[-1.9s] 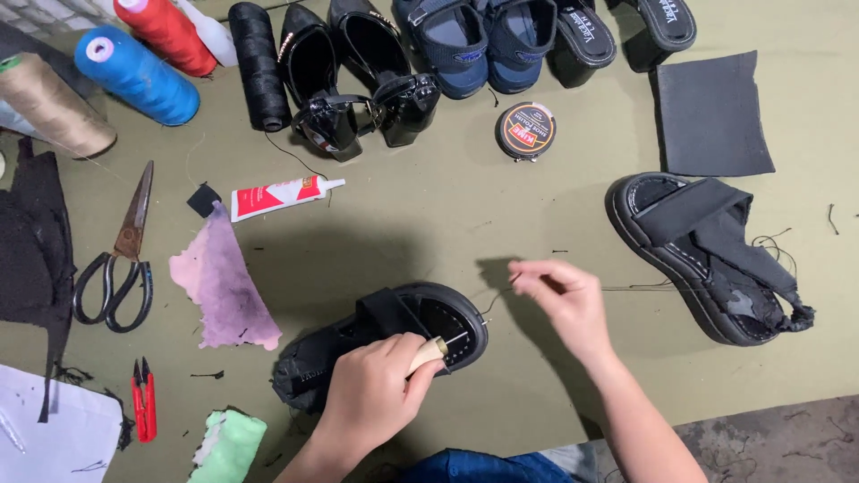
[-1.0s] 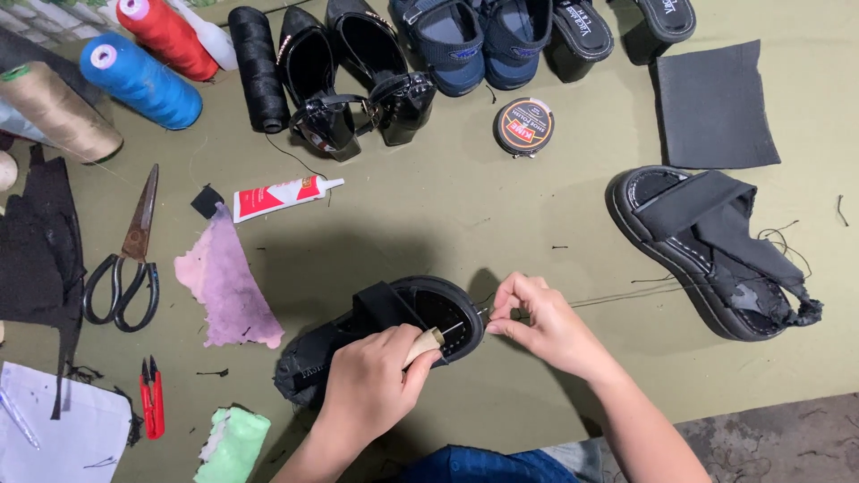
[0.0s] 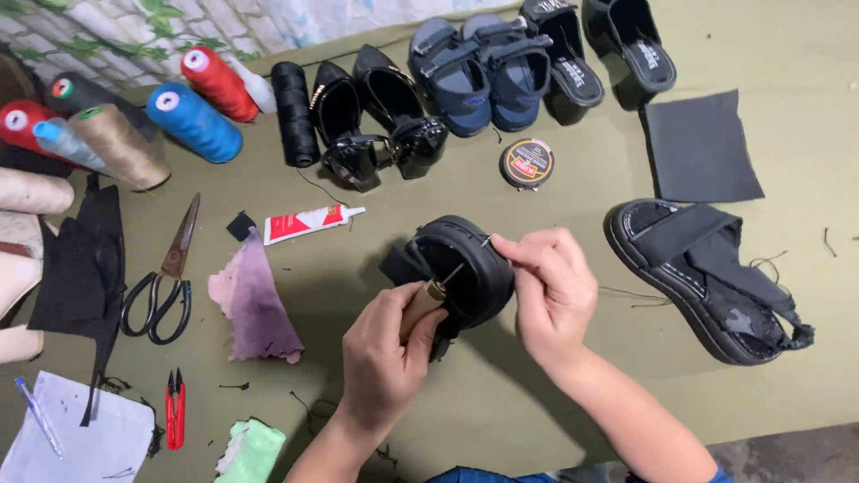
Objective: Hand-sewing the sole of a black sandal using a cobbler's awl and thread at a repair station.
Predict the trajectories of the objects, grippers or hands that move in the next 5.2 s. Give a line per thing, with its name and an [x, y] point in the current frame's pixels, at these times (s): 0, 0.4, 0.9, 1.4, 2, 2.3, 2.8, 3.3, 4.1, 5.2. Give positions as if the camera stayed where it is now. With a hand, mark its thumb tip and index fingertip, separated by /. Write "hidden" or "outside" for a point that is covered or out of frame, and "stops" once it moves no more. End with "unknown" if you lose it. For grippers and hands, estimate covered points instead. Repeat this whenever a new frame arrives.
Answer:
black strappy sandal: [447, 282] [407, 296] [379, 300] [389, 292] [382, 290] [382, 294] [385, 291] [384, 296] [401, 283] [426, 289]
wooden-handled awl: [429, 298] [406, 321] [391, 326] [405, 320] [413, 313] [406, 327] [404, 330] [406, 339] [407, 345] [389, 340]
long black thread: [600, 287] [578, 295] [494, 235] [492, 239] [555, 283] [558, 292] [457, 216] [457, 219] [468, 203] [484, 213]
left hand: [435, 311]/[425, 295] [413, 340]/[395, 314] [385, 352]/[400, 340] [414, 341]/[390, 313] [409, 335]/[418, 336] [395, 343]/[425, 346] [406, 351]/[411, 343] [409, 362]/[409, 340] [413, 363]/[397, 338] [395, 357]/[379, 336]
right hand: [522, 258]/[497, 248] [435, 304]/[458, 260] [420, 292]/[432, 255] [417, 290]/[431, 251] [424, 275]/[439, 227] [433, 274]/[446, 233] [431, 274]/[450, 236] [424, 277]/[437, 244] [448, 252]/[465, 221] [485, 270]/[493, 218]

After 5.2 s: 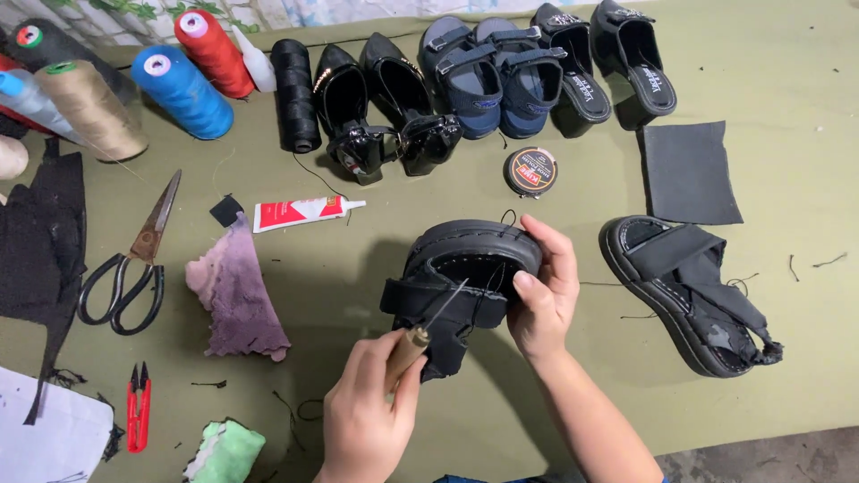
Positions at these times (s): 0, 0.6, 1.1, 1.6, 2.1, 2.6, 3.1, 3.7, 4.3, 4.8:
black strappy sandal: [454, 293] [443, 300] [443, 301] [443, 303] [440, 304] [439, 310] [455, 300] [434, 333] [428, 346] [449, 328]
wooden-handled awl: [412, 345] [424, 373] [414, 367] [418, 369] [421, 365] [404, 381] [407, 319] [410, 266] [391, 292] [436, 263]
long black thread: [509, 219] [505, 224] [504, 225] [504, 229] [500, 231] [476, 293] [478, 263] [574, 314] [533, 324] [538, 306]
left hand: [418, 362]/[403, 340] [421, 391]/[409, 362] [414, 388]/[401, 357] [416, 389]/[403, 361] [420, 386]/[406, 355] [398, 408]/[398, 375] outside [424, 278]/[409, 288] [415, 296]/[406, 272] [457, 273]/[441, 265]
right hand: [520, 277]/[526, 225] [511, 291]/[513, 242] [512, 293]/[513, 244] [511, 295]/[514, 248] [508, 299]/[509, 250] [505, 300]/[508, 251] [524, 276]/[598, 227] [489, 311]/[493, 274] [502, 334]/[499, 330] [605, 288]/[594, 311]

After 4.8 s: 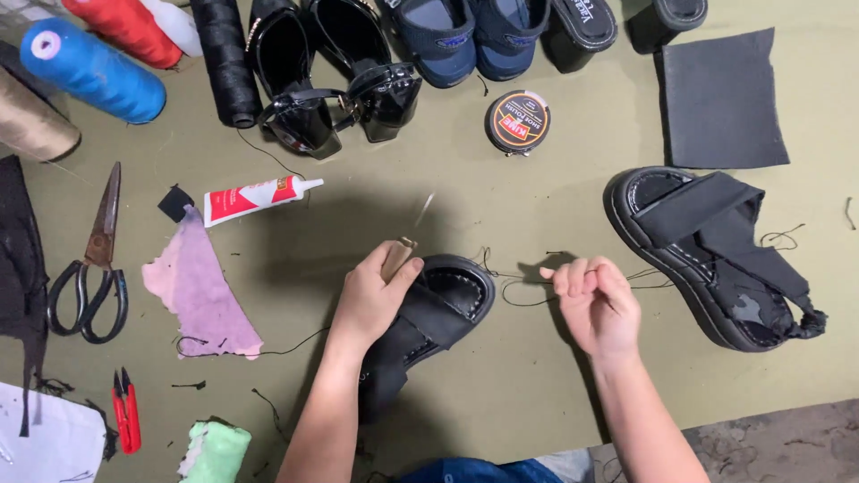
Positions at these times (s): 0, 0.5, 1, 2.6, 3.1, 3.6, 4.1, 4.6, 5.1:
black strappy sandal: [419, 326] [426, 319] [421, 317] [360, 432] [328, 439] [329, 410] [334, 382] [330, 369] [322, 400]
wooden-handled awl: [400, 252] [403, 250] [386, 252] [243, 419] [190, 424] [210, 364] [205, 438] [255, 411] [160, 422]
long black thread: [526, 288] [539, 283] [577, 288] hidden hidden [583, 337] stops
left hand: [423, 263]/[409, 252] [428, 257]/[419, 247] [410, 262]/[409, 253] [298, 440]/[284, 391] [244, 443]/[248, 402] [265, 370]/[261, 358] [246, 426]/[243, 399] [278, 395]/[266, 433] [223, 446]/[229, 441]
right hand: [603, 268]/[589, 296] [632, 264]/[630, 291] [726, 287]/[716, 310] unknown

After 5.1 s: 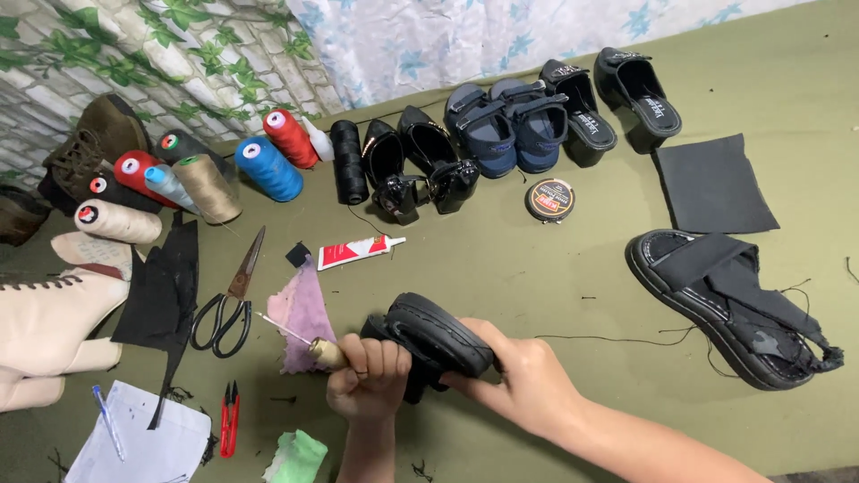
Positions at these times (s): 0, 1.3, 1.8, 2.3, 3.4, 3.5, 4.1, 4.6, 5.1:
wooden-handled awl: [323, 352] [248, 369] [388, 368] [385, 368] [372, 339] [370, 334] [370, 331] [370, 330] [361, 331]
long black thread: [604, 338] [604, 338] [586, 284] [623, 309] [558, 285] stops
left hand: [358, 376]/[360, 376] [265, 378]/[261, 349] [391, 365]/[394, 349] [391, 369]/[393, 350] [387, 349]/[388, 347] [385, 344]/[386, 342] [386, 342]/[386, 340] [384, 342]/[387, 338] [379, 339]/[381, 335]
right hand: [451, 378]/[451, 326] [492, 312]/[491, 316] [705, 247]/[685, 225] [844, 292]/[836, 277] [521, 299]/[510, 290] [516, 296]/[512, 276] [501, 283]/[489, 263] [491, 311]/[491, 266] [500, 319]/[499, 272]

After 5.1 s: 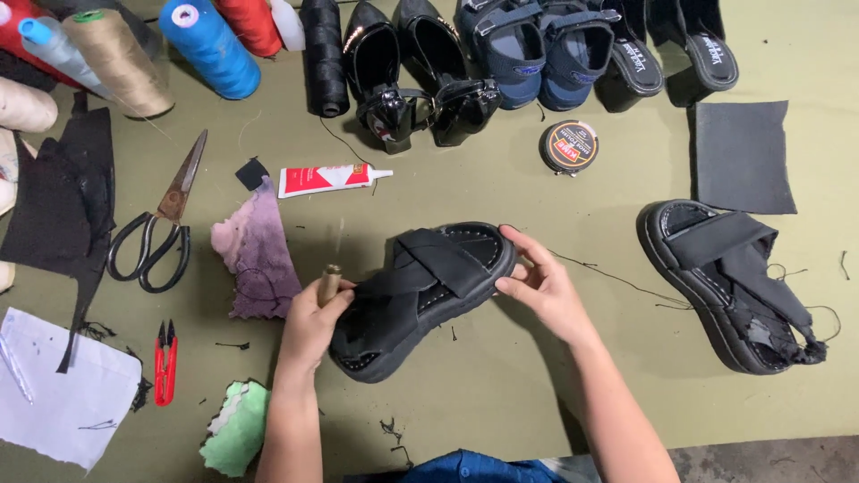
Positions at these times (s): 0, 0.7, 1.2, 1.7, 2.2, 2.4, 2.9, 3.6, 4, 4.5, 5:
black strappy sandal: [421, 295] [414, 290] [416, 283] [420, 284] [435, 317] [435, 334] [443, 336] [450, 315] stops
wooden-handled awl: [330, 282] [334, 269] [335, 264] [335, 270] [333, 323] [356, 365] [347, 395] [430, 343] [430, 348] [436, 341] [432, 360]
long black thread: [604, 274] [549, 248] [584, 301] [602, 301] stops
left hand: [352, 293]/[353, 288] [339, 269]/[348, 269] [346, 265]/[348, 268] [348, 267]/[353, 270] [350, 320]/[355, 319] [370, 365]/[371, 370] [361, 398]/[351, 401] [431, 349]/[418, 349] [434, 351]/[412, 357] [437, 345]/[422, 348] [441, 364]/[420, 349]
right hand: [498, 286]/[504, 230] [572, 282]/[559, 269] [670, 318]/[642, 319] [792, 350]/[780, 350] [515, 311]/[520, 298] [510, 335]/[508, 328] [470, 349]/[478, 330] [478, 336]/[479, 327] stops

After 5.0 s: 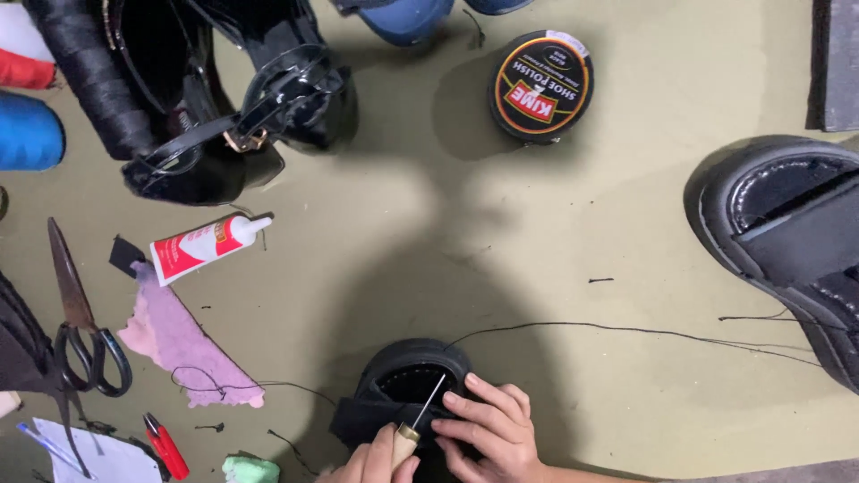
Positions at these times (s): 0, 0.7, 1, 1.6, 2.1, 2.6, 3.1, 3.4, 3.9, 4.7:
black strappy sandal: [403, 409] [413, 410] outside outside outside outside outside outside outside outside
wooden-handled awl: [404, 441] [412, 433] outside outside outside outside outside outside outside [379, 457]
left hand: [412, 451]/[390, 424] [420, 438]/[396, 418] outside/[401, 472] outside outside outside outside outside outside [383, 476]/[366, 447]
right hand: [441, 431]/[437, 426] [453, 433]/[448, 434] outside/[464, 413] outside outside outside outside outside outside [425, 457]/[454, 450]

